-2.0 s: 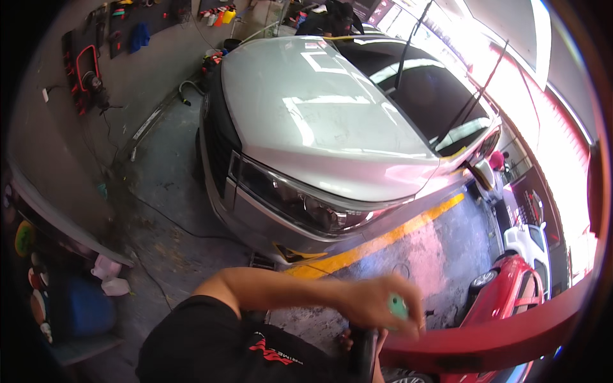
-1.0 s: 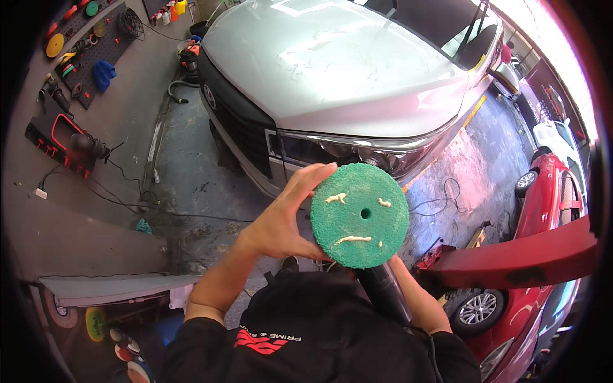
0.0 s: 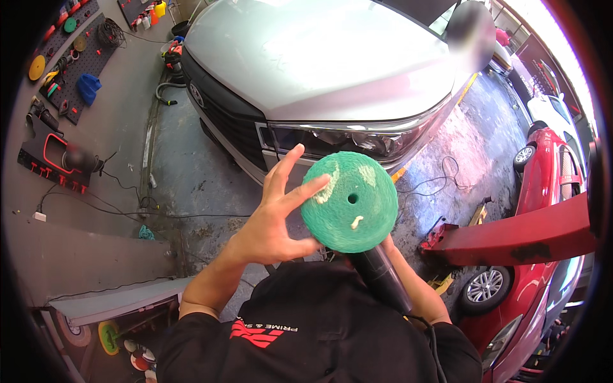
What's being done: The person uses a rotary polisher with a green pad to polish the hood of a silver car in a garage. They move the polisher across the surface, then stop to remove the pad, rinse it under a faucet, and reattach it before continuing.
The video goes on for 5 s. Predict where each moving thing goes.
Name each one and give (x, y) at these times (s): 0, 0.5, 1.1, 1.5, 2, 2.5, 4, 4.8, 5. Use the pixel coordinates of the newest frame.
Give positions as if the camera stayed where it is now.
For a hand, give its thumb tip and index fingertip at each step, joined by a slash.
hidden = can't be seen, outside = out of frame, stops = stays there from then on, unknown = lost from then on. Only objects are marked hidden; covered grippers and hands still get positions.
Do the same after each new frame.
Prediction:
black rotary polisher with green pad: (364, 237) (367, 236) (373, 230) (370, 233) (369, 233) (370, 231) (460, 194) (452, 143) (423, 128)
left hand: (320, 234)/(334, 199) (330, 237)/(344, 189) (335, 237)/(349, 200) (327, 226)/(350, 201) (345, 238)/(343, 177) (343, 231)/(356, 199) (443, 210)/(438, 176) (458, 133)/(462, 134) (407, 114)/(428, 116)
right hand: (370, 204)/(336, 219) (377, 207)/(337, 219) (386, 211)/(343, 218) (385, 211)/(341, 219) (385, 211)/(342, 219) (390, 214)/(345, 222) (473, 184)/(441, 183) (470, 174)/(448, 163) (438, 144)/(423, 141)

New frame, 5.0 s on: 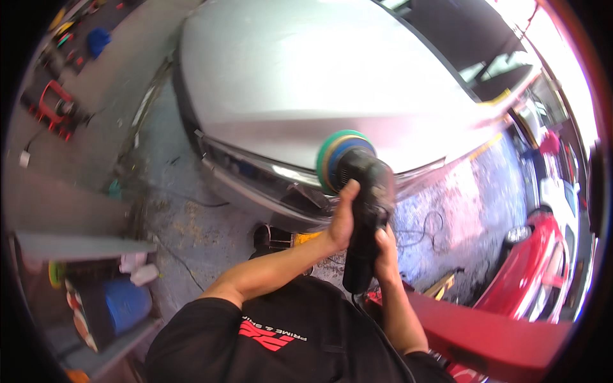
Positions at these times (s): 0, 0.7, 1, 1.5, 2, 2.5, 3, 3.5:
black rotary polisher with green pad: (367, 201) (389, 193) (389, 195) (335, 189) (446, 184) (403, 156) (422, 151) (450, 146)
left hand: (346, 178)/(381, 187) (379, 163)/(400, 185) (398, 197)/(392, 153) (339, 186)/(341, 167) (463, 179)/(465, 169) (425, 172)/(425, 152) (445, 168)/(446, 151) (472, 164)/(477, 153)
right hand: (376, 229)/(367, 213) (374, 234)/(376, 228) (379, 238)/(378, 231) (340, 244)/(348, 224) (456, 218)/(435, 214) (409, 209)/(410, 179) (433, 199)/(426, 172) (456, 191)/(446, 167)

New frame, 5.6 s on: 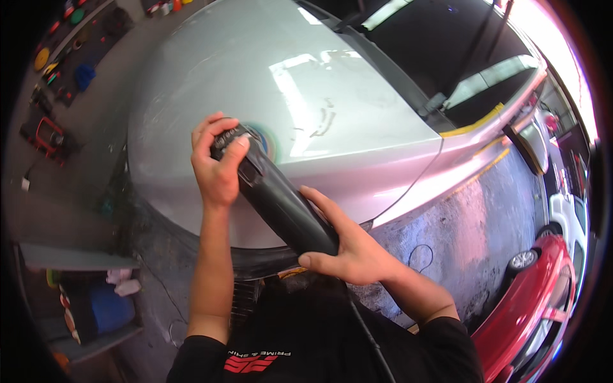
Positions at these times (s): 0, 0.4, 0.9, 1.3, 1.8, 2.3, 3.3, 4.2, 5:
black rotary polisher with green pad: (270, 190) (405, 142) (428, 146) (391, 145) (428, 159) (373, 169) (448, 189) (442, 188) (408, 194)
left hand: (248, 140)/(240, 124) (402, 93)/(392, 78) (424, 90)/(416, 79) (386, 71)/(401, 73) (430, 83)/(438, 88) (360, 87)/(369, 85) (457, 131)/(456, 118) (453, 136)/(452, 121) (412, 150)/(411, 128)
right hand: (305, 262)/(311, 188) (418, 208)/(430, 155) (452, 201)/(447, 153) (402, 205)/(399, 155) (460, 208)/(437, 158) (399, 240)/(387, 178) (446, 261)/(437, 198) (432, 266)/(433, 199) (407, 281)/(405, 211)

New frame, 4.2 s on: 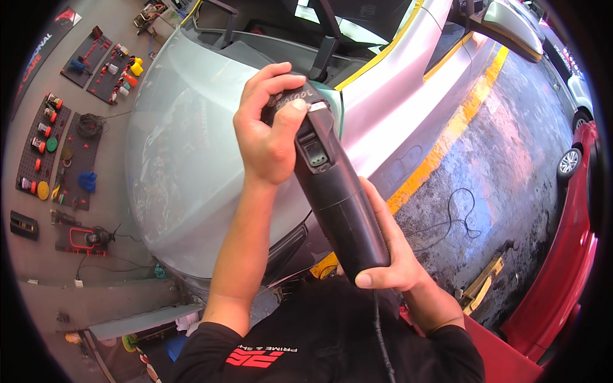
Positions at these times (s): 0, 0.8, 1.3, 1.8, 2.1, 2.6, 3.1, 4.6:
black rotary polisher with green pad: (329, 177) (280, 207) (309, 186) (204, 244) (166, 256) (217, 202) (189, 226) (162, 244)
left hand: (298, 104)/(299, 83) (243, 165)/(242, 137) (283, 147)/(272, 122) (179, 231)/(170, 212) (146, 235)/(144, 221) (192, 147)/(197, 135) (174, 177)/(180, 162) (152, 204)/(156, 193)
right hand: (354, 280)/(361, 180) (325, 300)/(325, 210) (345, 260)/(366, 199) (235, 300)/(256, 238) (193, 310)/(197, 248) (190, 294)/(257, 184) (172, 299)/(216, 228) (155, 292)/(178, 249)

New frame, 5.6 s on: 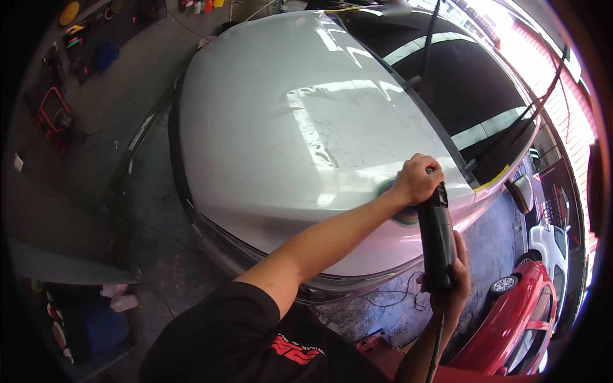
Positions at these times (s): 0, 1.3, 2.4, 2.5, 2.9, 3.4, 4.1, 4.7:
black rotary polisher with green pad: (433, 222) (360, 226) (380, 198) (398, 198) (397, 207) (286, 217) (303, 212) (374, 205)
left hand: (440, 174)/(438, 171) (367, 177)/(370, 170) (384, 152)/(387, 147) (404, 156)/(407, 150) (405, 167)/(408, 157) (282, 180)/(291, 165) (299, 166)/(306, 154) (391, 168)/(395, 158)
right hand: (457, 263)/(451, 232) (360, 288)/(383, 244) (384, 248)/(395, 212) (401, 247)/(409, 213) (395, 256)/(406, 223) (286, 209)/(285, 212) (300, 213)/(301, 200) (369, 242)/(363, 227)

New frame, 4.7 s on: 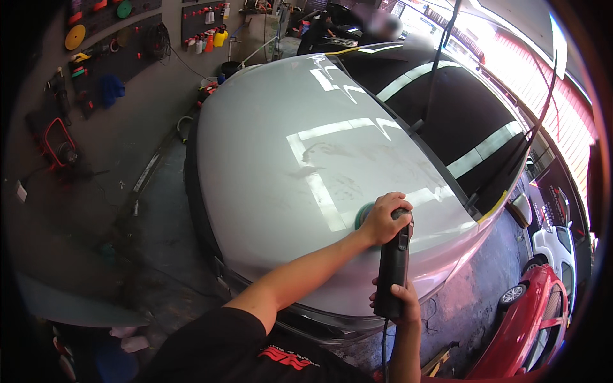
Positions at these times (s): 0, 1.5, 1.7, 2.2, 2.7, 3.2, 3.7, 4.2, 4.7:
black rotary polisher with green pad: (393, 254) (317, 265) (320, 268) (321, 277) (324, 275) (330, 267) (331, 255) (295, 256) (254, 238)
left hand: (405, 219)/(407, 209) (321, 258)/(332, 235) (327, 261)/(336, 239) (329, 271)/(338, 250) (336, 278)/(343, 258) (339, 247)/(344, 234) (336, 234)/(341, 222) (290, 238)/(297, 223) (229, 210)/(240, 196)
right hand: (393, 287)/(383, 273) (310, 311)/(317, 281) (314, 315)/(319, 286) (314, 326)/(321, 297) (322, 327)/(326, 304) (329, 323)/(330, 301) (327, 314)/(328, 292) (295, 318)/(308, 284) (265, 298)/(282, 257)

